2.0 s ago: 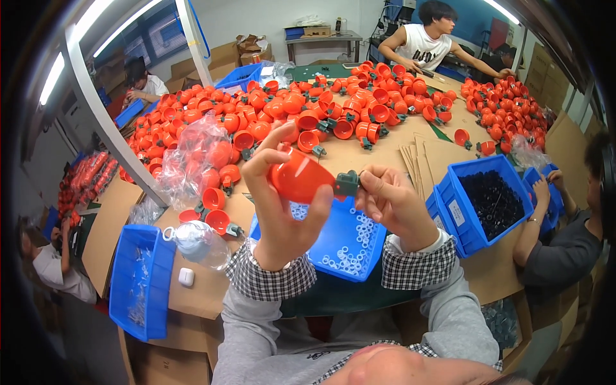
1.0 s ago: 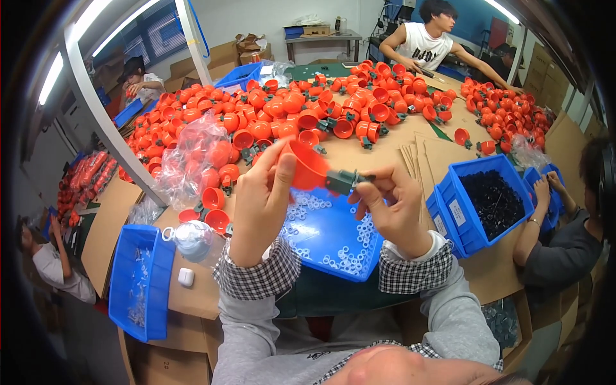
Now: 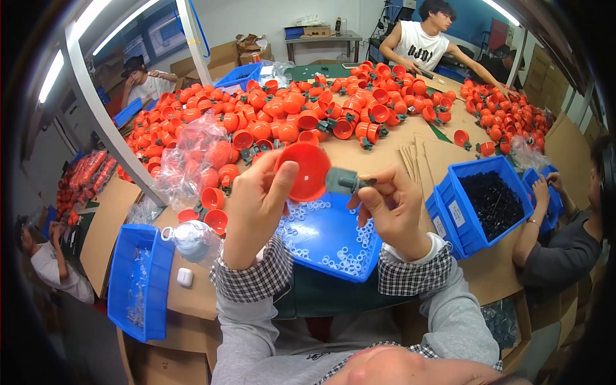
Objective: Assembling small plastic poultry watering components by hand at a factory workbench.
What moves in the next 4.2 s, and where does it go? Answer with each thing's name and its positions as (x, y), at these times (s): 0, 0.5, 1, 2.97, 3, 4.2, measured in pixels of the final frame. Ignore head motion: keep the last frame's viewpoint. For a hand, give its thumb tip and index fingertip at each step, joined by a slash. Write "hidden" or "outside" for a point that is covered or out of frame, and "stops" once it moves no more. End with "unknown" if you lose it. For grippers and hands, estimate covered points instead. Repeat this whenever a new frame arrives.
red drinker cup with green valve: (304, 173) (303, 180) (303, 186) (304, 196) (310, 195) (317, 175)
black wing nut: (369, 183) (363, 190) (366, 184) (371, 190) (376, 187) (387, 175)
left hand: (295, 165)/(295, 160) (294, 170)/(293, 171) (272, 162)/(294, 172) (288, 174)/(301, 160) (300, 177)/(309, 169) (303, 206)/(304, 160)
right hand: (362, 189)/(366, 186) (357, 196)/(363, 187) (360, 191)/(365, 188) (370, 192)/(375, 181) (369, 194)/(375, 182) (385, 184)/(384, 178)

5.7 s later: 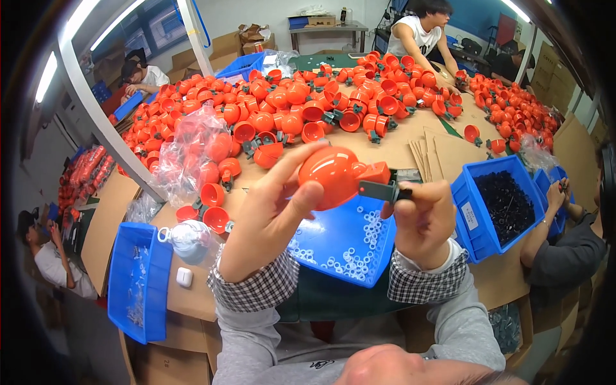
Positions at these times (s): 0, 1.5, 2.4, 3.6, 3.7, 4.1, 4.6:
red drinker cup with green valve: (332, 178) (294, 190) (294, 191) (343, 219) (346, 223) (367, 234) hidden
black wing nut: (404, 193) (364, 200) (358, 202) (400, 227) (401, 232) hidden hidden
left hand: (317, 178)/(326, 161) (296, 168)/(302, 153) (289, 166)/(296, 159) (321, 180)/(331, 187) (325, 182)/(334, 187) (346, 202)/(352, 212) (305, 196)/(310, 203)
right hand: (391, 202)/(403, 188) (348, 217)/(361, 185) (364, 190)/(350, 215) (401, 204)/(389, 218) (404, 207)/(392, 220) (401, 229)/(395, 237) (456, 156)/(444, 158)

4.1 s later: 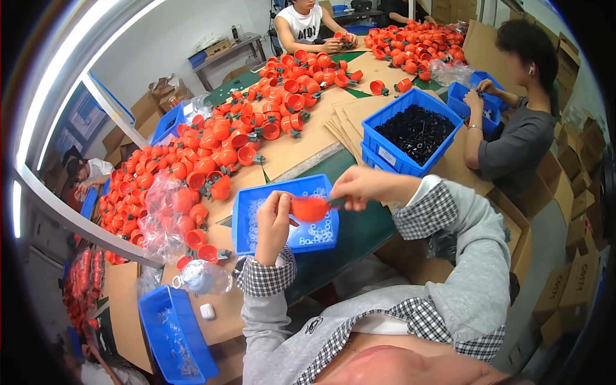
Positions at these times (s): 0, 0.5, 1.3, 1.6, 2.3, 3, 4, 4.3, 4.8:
red drinker cup with green valve: (247, 156) (247, 156) (250, 159) (241, 186) (272, 217) (267, 226) (275, 234) stops
left hand: (284, 195)/(292, 200) (259, 206)/(266, 209) (268, 209)/(275, 212) (260, 205)/(247, 201) (259, 205)/(257, 196) (245, 207)/(258, 201) (280, 216)/(274, 208) (282, 215)/(274, 209) (269, 208)/(275, 211)
right hand: (330, 194)/(333, 201) (342, 124)/(335, 130) (264, 167)/(259, 157) (253, 178)/(256, 182) (316, 223)/(311, 222) (274, 204)/(273, 197) (285, 213)/(283, 210) (273, 200)/(272, 201) (269, 205)/(272, 206)

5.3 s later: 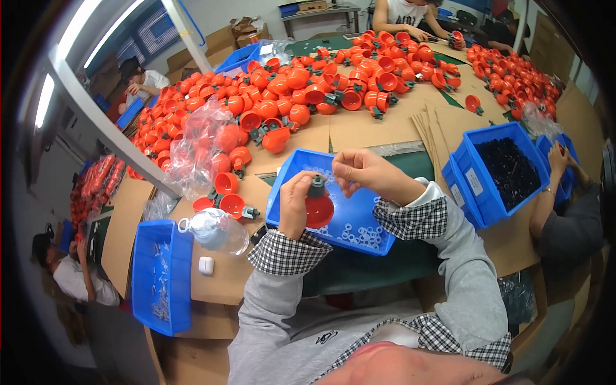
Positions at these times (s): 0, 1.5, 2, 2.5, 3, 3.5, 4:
red drinker cup with green valve: (318, 209) (315, 204) (317, 205) (312, 196) (313, 191) stops
black wing nut: hidden (378, 177) (330, 165) (333, 173) (336, 171) stops
left hand: (307, 178)/(324, 181) (325, 176)/(323, 171) (324, 178)/(325, 174) (330, 184)/(325, 174) (332, 189)/(320, 171) stops
right hand: (334, 174)/(336, 177) (386, 178)/(384, 167) (333, 168)/(328, 160) (337, 176)/(331, 166) (336, 178)/(339, 174) (333, 173)/(336, 169) (337, 179)/(336, 174)

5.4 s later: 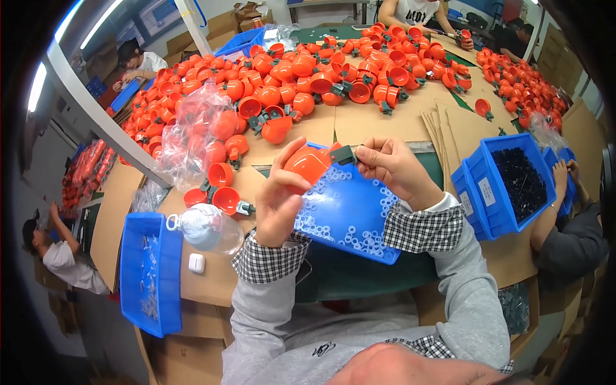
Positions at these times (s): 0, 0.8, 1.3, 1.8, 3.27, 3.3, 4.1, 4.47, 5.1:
red drinker cup with green valve: (307, 166) (308, 177) (310, 163) (320, 169) (316, 160) (317, 158) (316, 160) (316, 165) (312, 178)
black wing nut: (361, 151) (361, 158) (368, 145) (372, 149) (366, 145) (367, 143) (363, 146) (354, 162) hidden
left hand: (310, 197)/(314, 167) (259, 163)/(281, 152) (287, 169)/(300, 145) (309, 190)/(307, 148) (299, 167)/(320, 155) (306, 169)/(318, 149) (318, 182)/(300, 140) (282, 160)/(313, 167) (287, 162)/(315, 170)
right hand: (360, 148)/(355, 158) (356, 160)/(358, 163) (363, 147)/(368, 154) (374, 137)/(372, 147) (364, 142)/(365, 147) (367, 138)/(367, 144) (362, 144)/(362, 153) (352, 159)/(362, 162) (351, 167)/(362, 175)

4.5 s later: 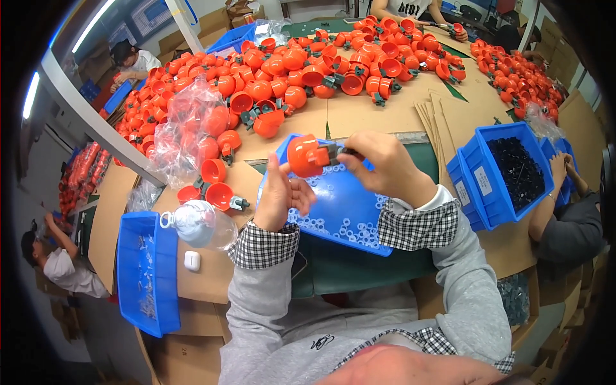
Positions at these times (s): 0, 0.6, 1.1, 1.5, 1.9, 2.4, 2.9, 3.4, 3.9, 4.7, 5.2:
red drinker cup with green valve: (307, 156) (304, 170) (304, 161) (302, 174) (309, 156) (304, 160) (303, 157) (284, 163) (291, 163) stops
black wing nut: (346, 152) hidden hidden hidden hidden hidden hidden (334, 142) (343, 147) (349, 156) (342, 157)
left hand: (274, 153)/(306, 159) (279, 154)/(308, 162) (280, 154)/(307, 163) (276, 157)/(306, 163) (301, 171)/(292, 134) (260, 160)/(270, 130) (293, 169)/(284, 132) (271, 160)/(287, 142) (282, 161)/(290, 138) (295, 171)/(288, 133) (283, 164)/(289, 141)
right hand: (344, 149)/(354, 152) (342, 157)/(355, 165) (340, 156)/(353, 159) (344, 149)/(353, 165) (344, 133)/(353, 157) (345, 131)/(350, 154) (341, 137)/(352, 159) (337, 149)/(339, 157) (341, 148)/(340, 162) (345, 139)/(348, 165) (339, 147)/(339, 160)

